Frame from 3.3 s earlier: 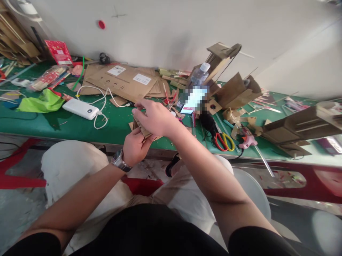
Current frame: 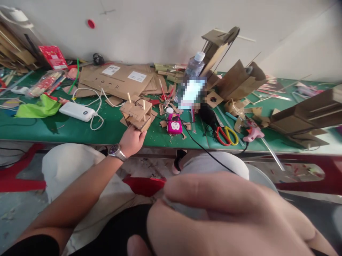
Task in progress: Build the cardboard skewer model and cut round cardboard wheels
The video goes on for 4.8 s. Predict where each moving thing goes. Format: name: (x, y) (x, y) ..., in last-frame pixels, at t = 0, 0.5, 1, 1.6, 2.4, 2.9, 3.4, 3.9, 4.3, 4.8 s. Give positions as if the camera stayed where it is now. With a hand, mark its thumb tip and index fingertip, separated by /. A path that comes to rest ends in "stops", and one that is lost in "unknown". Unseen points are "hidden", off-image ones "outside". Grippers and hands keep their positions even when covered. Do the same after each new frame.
cardboard model with skewers: (137, 116) (134, 115) (132, 113) (136, 118) (133, 113) (130, 113) (131, 111) (129, 112) (129, 111) (127, 109)
thin black string: hidden hidden hidden (155, 121) (161, 109) (163, 106) (160, 119) (163, 120) (168, 103) (157, 115)
left hand: (145, 131)/(144, 132) (136, 134)/(133, 136) (116, 120)/(104, 106) (140, 131)/(133, 95) (129, 122)/(136, 94) (126, 120)/(138, 104) (127, 117)/(135, 100) (125, 116)/(133, 101) (124, 116)/(132, 101) (124, 113)/(130, 98)

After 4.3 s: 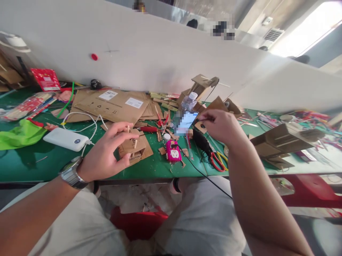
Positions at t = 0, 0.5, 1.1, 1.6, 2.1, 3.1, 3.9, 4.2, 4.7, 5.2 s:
thin black string: (167, 133) (155, 143) (155, 142) (152, 142) (153, 144) (148, 143) (156, 143) (156, 143) (151, 144) hidden
small rectangular cardboard piece: hidden hidden hidden hidden hidden hidden (109, 118) (104, 116) (78, 110) (82, 125)
left hand: (128, 152)/(138, 137) (128, 149)/(136, 135) (128, 148)/(137, 135) (126, 149)/(136, 132) (128, 153)/(139, 131) (115, 127)/(111, 127) (112, 119)/(108, 118) (106, 114)/(101, 116) (86, 113)/(73, 105) (83, 136)/(85, 131)
right hand: (203, 124)/(198, 122) (181, 141)/(174, 143) (178, 140)/(174, 141) (175, 145)/(173, 146) (175, 144)/(172, 146) (156, 149)/(153, 148) (183, 132)/(179, 133) (202, 130)/(197, 131) (181, 140)/(179, 143) (206, 136)/(204, 138)

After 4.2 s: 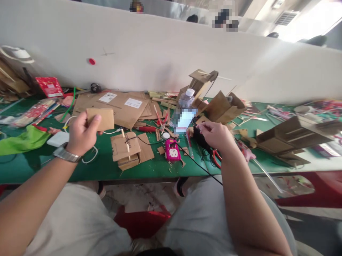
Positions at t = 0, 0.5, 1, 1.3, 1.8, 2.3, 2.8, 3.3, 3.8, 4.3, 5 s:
small rectangular cardboard piece: (100, 119) (73, 114) (72, 132) (140, 197) (145, 180) (145, 176) (144, 176) (146, 173) (147, 175) (147, 176) (144, 173)
left hand: (101, 116)/(98, 118) (78, 116)/(68, 109) (72, 138)/(79, 134) (137, 198)/(131, 198) (145, 187)/(144, 187) (143, 179)/(141, 172) (141, 174)/(139, 170) (153, 188)/(140, 159) (156, 190)/(141, 164) (156, 190)/(141, 164) (149, 182)/(138, 161)
right hand: (201, 127)/(197, 129) (180, 139)/(179, 142) (206, 134)/(204, 136) (205, 138)/(209, 134) (203, 145)/(198, 143) (151, 174)/(149, 167) (147, 173)/(146, 170) (155, 167)/(151, 167) (156, 168)/(152, 170) (157, 169)/(154, 171) (154, 167)/(150, 165)

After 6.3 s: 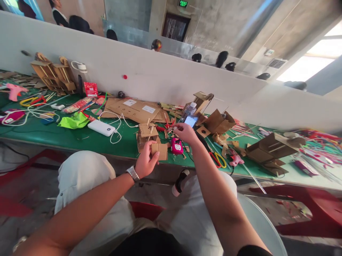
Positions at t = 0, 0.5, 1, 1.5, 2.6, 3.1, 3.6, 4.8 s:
white bottle cap: (176, 129) (165, 148) (162, 151) (161, 152) (158, 151) (158, 151) (158, 151) (155, 148)
red and yellow scissors: (216, 157) (216, 157) (216, 157) (216, 157) (216, 157) (216, 157) (216, 157) (230, 150)
right hand: (173, 130)/(172, 128) (165, 153)/(166, 149) (161, 156)/(163, 148) (163, 152)/(164, 151) (159, 156)/(160, 147) (159, 156)/(161, 151) (162, 154)/(161, 148) (224, 146)/(223, 147)

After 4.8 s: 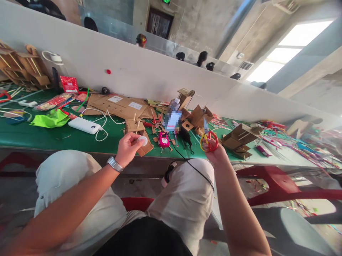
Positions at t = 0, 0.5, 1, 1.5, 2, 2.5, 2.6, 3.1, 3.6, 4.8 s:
small rectangular cardboard piece: (144, 145) (147, 151) (150, 155) (148, 152) (147, 152) (141, 149) (139, 148) (137, 148) (137, 149) hidden
white bottle cap: (143, 141) (146, 146) (151, 152) (150, 152) (150, 152) (141, 144) (140, 144) (140, 145) (139, 146) hidden
red and yellow scissors: (208, 139) (166, 143) (164, 149) (163, 150) (162, 150) (162, 151) (160, 152) (154, 157) (154, 158) (156, 161)
left hand: (145, 140)/(139, 139) (149, 145)/(142, 144) (153, 153)/(148, 150) (154, 153)/(146, 144) (153, 152)/(148, 151) (145, 143)/(141, 141) (144, 142)/(139, 140) (143, 144)/(139, 141) (143, 146)/(140, 142) unknown
right hand: (204, 136)/(204, 137) (155, 150)/(159, 139) (152, 160)/(158, 144) (151, 159)/(158, 145) (150, 157)/(159, 145) (157, 153)/(153, 150) (155, 156)/(151, 152) (147, 163)/(149, 160) (146, 164)/(149, 162) (149, 166)/(154, 165)

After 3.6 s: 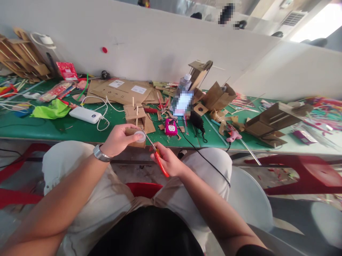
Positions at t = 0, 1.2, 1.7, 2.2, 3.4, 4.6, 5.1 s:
small rectangular cardboard piece: (137, 139) hidden (135, 144) (138, 147) (143, 146) (147, 147) (150, 146)
white bottle cap: (139, 137) hidden (139, 146) (142, 147) (148, 149) (154, 146) (153, 145)
red and yellow scissors: (156, 151) (158, 154) (157, 155) (160, 147) (156, 146) (166, 146) (168, 147)
right hand: (148, 157)/(152, 154) (151, 158)/(158, 157) (151, 160)/(155, 157) (151, 153)/(153, 149) (149, 153)/(152, 143) (153, 148)/(162, 141) (153, 149)/(164, 141)

